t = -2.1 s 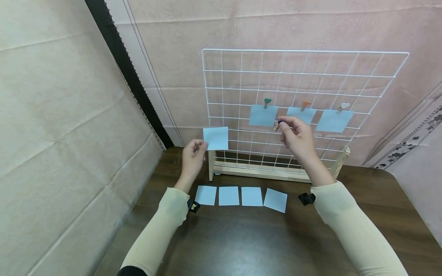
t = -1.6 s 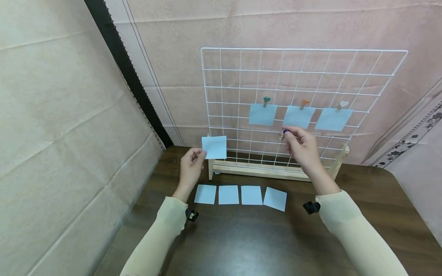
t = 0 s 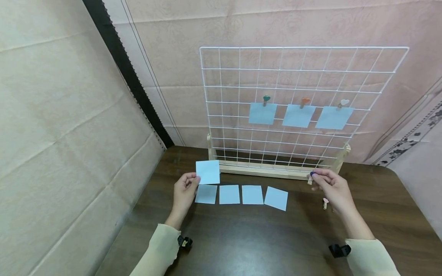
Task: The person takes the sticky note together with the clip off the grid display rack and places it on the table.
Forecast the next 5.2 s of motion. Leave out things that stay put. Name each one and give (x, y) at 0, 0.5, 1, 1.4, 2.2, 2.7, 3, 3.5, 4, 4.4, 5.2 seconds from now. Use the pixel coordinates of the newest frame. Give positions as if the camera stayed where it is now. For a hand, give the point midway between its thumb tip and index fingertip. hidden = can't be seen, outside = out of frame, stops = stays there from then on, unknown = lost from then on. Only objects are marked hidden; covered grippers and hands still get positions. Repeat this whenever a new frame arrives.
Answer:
light blue sticky note: (208, 172) (208, 180) (207, 184) (207, 191) (206, 207) (205, 214) (205, 214) (204, 216) (204, 216) (208, 219) (208, 219)
wooden clip with dark blue heart: (311, 177) (318, 190) (322, 201) (323, 206) (323, 215) (323, 216) (323, 216) stops
left hand: (198, 176) (196, 185) (195, 190) (194, 195) (193, 208) (193, 215) (192, 217) (191, 216) (192, 216) (200, 209) (218, 186)
right hand: (310, 173) (317, 187) (319, 199) (321, 206) (323, 212) (323, 213) (324, 213) (325, 213) (326, 211) (319, 201) (295, 173)

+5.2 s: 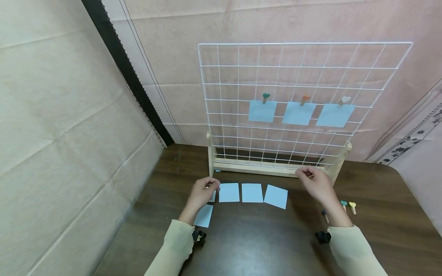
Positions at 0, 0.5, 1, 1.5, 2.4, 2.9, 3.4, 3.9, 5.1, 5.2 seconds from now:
light blue sticky note: (262, 111) (262, 111) (262, 111) (262, 111) (262, 111) (262, 111) (262, 111) (261, 111) (250, 119) (248, 119)
wooden clip with green heart: (265, 98) (265, 98) (265, 98) (265, 98) (265, 98) (265, 98) (265, 99) (265, 99) (282, 114) (284, 116)
left hand: (218, 184) (225, 167) (235, 155) (238, 144) (242, 131) (245, 121) (249, 113) (249, 113) (238, 123) (237, 123)
right hand: (295, 171) (285, 153) (275, 135) (272, 120) (270, 98) (265, 92) (262, 93) (262, 94) (280, 106) (283, 108)

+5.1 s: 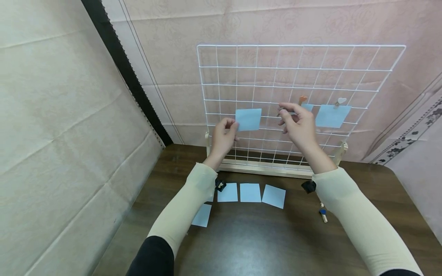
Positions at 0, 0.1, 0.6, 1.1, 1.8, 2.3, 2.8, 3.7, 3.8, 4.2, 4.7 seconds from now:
light blue sticky note: (248, 120) (246, 120) (243, 125) (238, 134) (238, 145) (230, 153) (227, 164) (225, 173) (225, 174) (223, 179) (223, 188)
wooden clip with green heart: (280, 114) (282, 117) (295, 121) (308, 134) (314, 147) (317, 159) (320, 167) (323, 184) (324, 187) (324, 195) (328, 206)
left hand: (236, 123) (235, 124) (231, 129) (226, 137) (226, 147) (219, 154) (215, 165) (214, 175) (214, 176) (213, 180) (212, 189)
right hand: (278, 107) (281, 109) (296, 115) (308, 129) (313, 142) (317, 152) (320, 162) (324, 179) (324, 181) (323, 190) (327, 200)

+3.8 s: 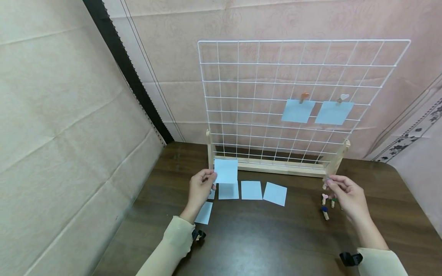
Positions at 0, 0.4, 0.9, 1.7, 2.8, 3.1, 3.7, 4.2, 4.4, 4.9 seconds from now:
light blue sticky note: (226, 171) (224, 176) (224, 185) (225, 196) (229, 212) stops
wooden clip with green heart: (325, 184) (326, 193) (329, 203) (335, 212) (335, 219) stops
left hand: (215, 173) (214, 178) (213, 187) (214, 193) (218, 213) (216, 213) (218, 213) (228, 203) (230, 198) (242, 186)
right hand: (325, 178) (325, 187) (328, 198) (333, 207) (334, 214) (336, 215) (335, 208) (329, 196) (327, 190) (316, 173)

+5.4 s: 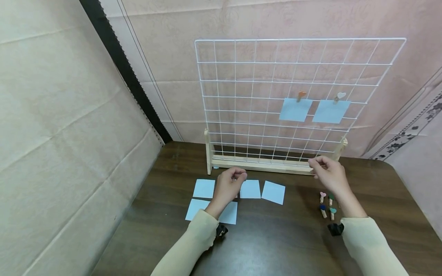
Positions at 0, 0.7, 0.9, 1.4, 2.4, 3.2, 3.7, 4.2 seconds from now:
left hand: (245, 173) (249, 159) (251, 157) (252, 147) (262, 129) (277, 114) (282, 113) (279, 115)
right hand: (309, 162) (308, 140) (309, 135) (309, 121) (304, 92) (298, 91) (299, 92) (303, 93)

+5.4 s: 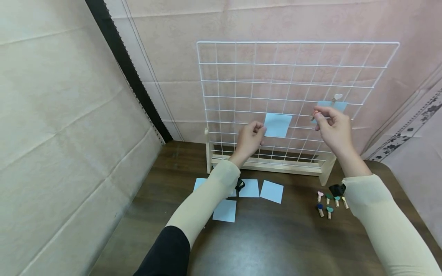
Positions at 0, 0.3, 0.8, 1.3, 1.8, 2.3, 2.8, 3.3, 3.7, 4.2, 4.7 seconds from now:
light blue sticky note: (277, 125) (274, 127) (271, 133) (266, 141) (261, 150) (260, 155) (257, 162) (252, 169) (249, 174) (247, 182) (249, 195)
wooden clip with orange heart: (314, 117) (316, 120) (311, 129) (311, 140) (318, 151) (317, 158) (321, 167) (325, 179) (329, 187) (335, 197) (341, 203)
left hand: (264, 128) (262, 129) (259, 135) (255, 143) (250, 152) (248, 157) (246, 162) (242, 170) (239, 175) (237, 182) (239, 190)
right hand: (314, 110) (316, 115) (312, 125) (311, 134) (316, 146) (316, 153) (321, 163) (324, 173) (328, 183) (331, 193) (338, 200)

